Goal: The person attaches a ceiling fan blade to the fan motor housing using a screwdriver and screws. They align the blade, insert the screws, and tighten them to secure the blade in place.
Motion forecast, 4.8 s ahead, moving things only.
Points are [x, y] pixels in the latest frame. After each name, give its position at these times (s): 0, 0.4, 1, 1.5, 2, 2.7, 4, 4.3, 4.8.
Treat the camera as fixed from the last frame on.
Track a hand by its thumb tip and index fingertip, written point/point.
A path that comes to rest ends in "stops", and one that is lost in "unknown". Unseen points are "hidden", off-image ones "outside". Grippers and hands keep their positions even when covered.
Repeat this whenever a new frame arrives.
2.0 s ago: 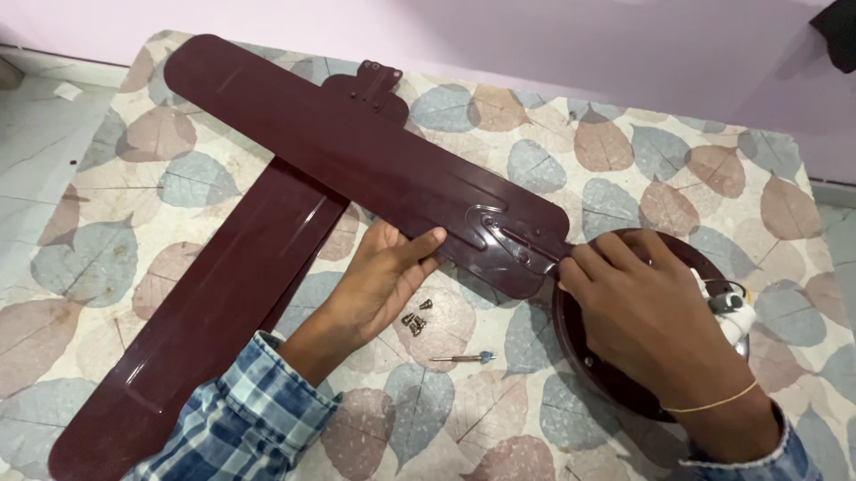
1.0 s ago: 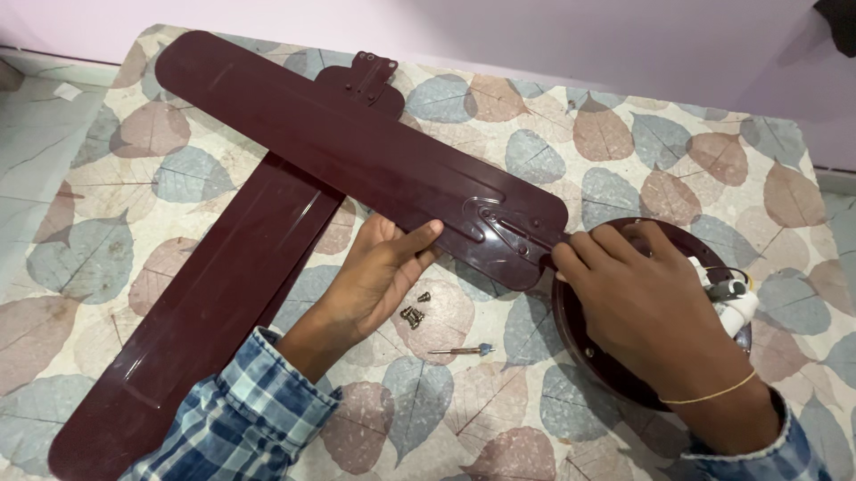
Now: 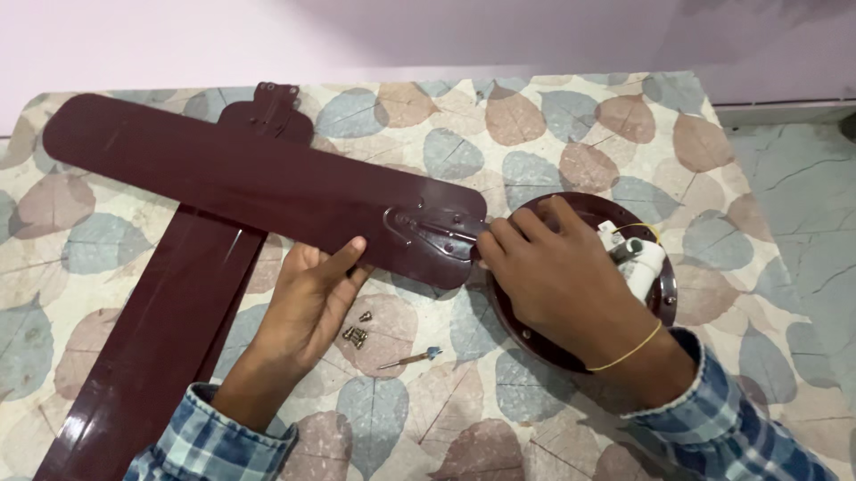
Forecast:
maroon fan blade: [267, 187] [271, 190] [269, 200] [284, 182] [282, 175] [280, 181] stops
small screwdriver with blue end: [411, 359] [411, 359] [411, 359] [411, 359] [439, 330] hidden hidden hidden hidden
left hand: [360, 241]/[357, 210] [358, 243]/[357, 213] [362, 251]/[354, 215] [373, 237]/[366, 205] [375, 237]/[365, 208] [371, 240]/[364, 207] [373, 242]/[366, 209] [373, 238]/[362, 221] [375, 241]/[364, 227]
right hand: [501, 264]/[492, 234] [502, 270]/[482, 240] [515, 284]/[487, 251] [502, 272]/[494, 248] [457, 353]/[459, 329] [535, 245]/[524, 235] [542, 247]/[492, 211] [507, 254]/[532, 232] [505, 261]/[532, 240]

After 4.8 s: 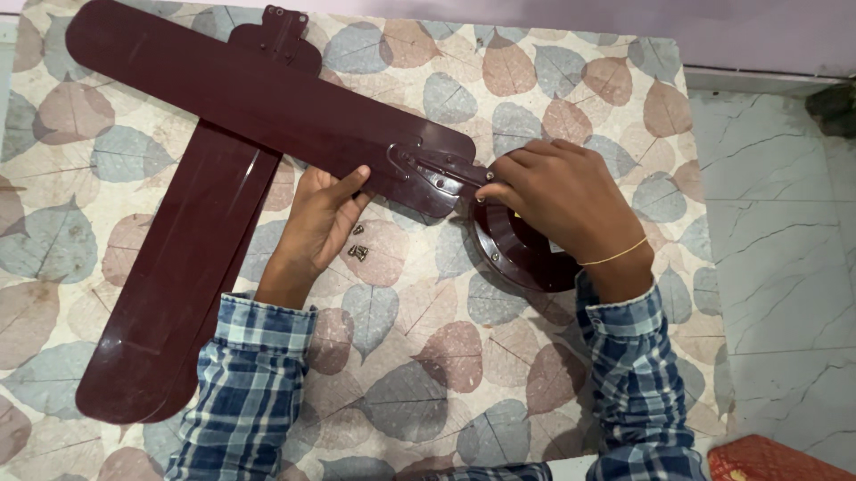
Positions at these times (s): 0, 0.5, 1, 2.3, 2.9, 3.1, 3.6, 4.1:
maroon fan blade: [274, 106] [271, 116] [257, 109] [255, 109] [264, 107] stops
left hand: [365, 168]/[355, 153] [361, 172]/[357, 139] [358, 172]/[362, 146] [359, 174]/[359, 144] [364, 168]/[363, 133] stops
right hand: [479, 197]/[505, 180] [499, 201]/[476, 172] [503, 195]/[503, 185] [498, 211]/[501, 202] [503, 210]/[515, 201] [511, 204]/[506, 187] [497, 204]/[511, 178] [496, 210]/[497, 206]

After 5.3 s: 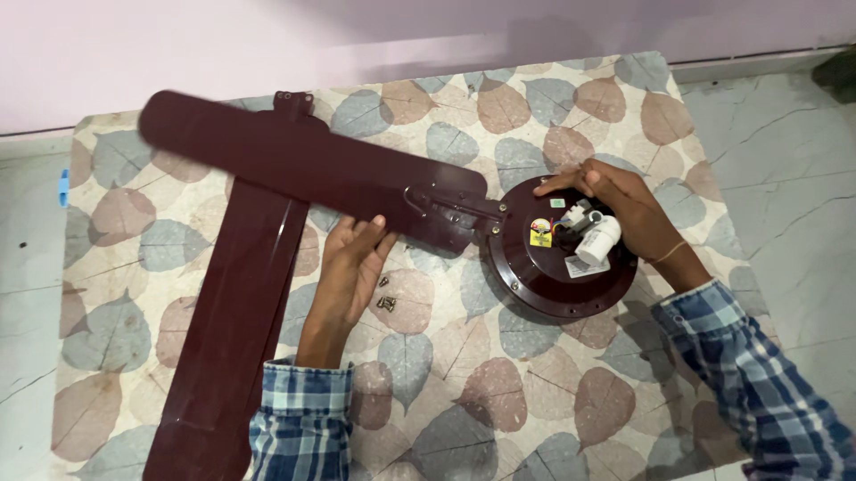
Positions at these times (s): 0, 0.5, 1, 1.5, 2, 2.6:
maroon fan blade: [316, 170] [439, 97] [659, 131] [718, 191] [702, 199] [650, 143]
round maroon fan motor housing: [562, 246] [552, 255] [521, 246] [519, 234] [523, 239] [527, 246]
left hand: [378, 221]/[362, 207] [386, 219]/[390, 193] [387, 217]/[394, 195] stops
right hand: [590, 167]/[585, 202] [615, 204]/[609, 237] [579, 272]/[589, 237] [585, 271]/[589, 237] [570, 277]/[606, 241] [531, 289]/[589, 252]

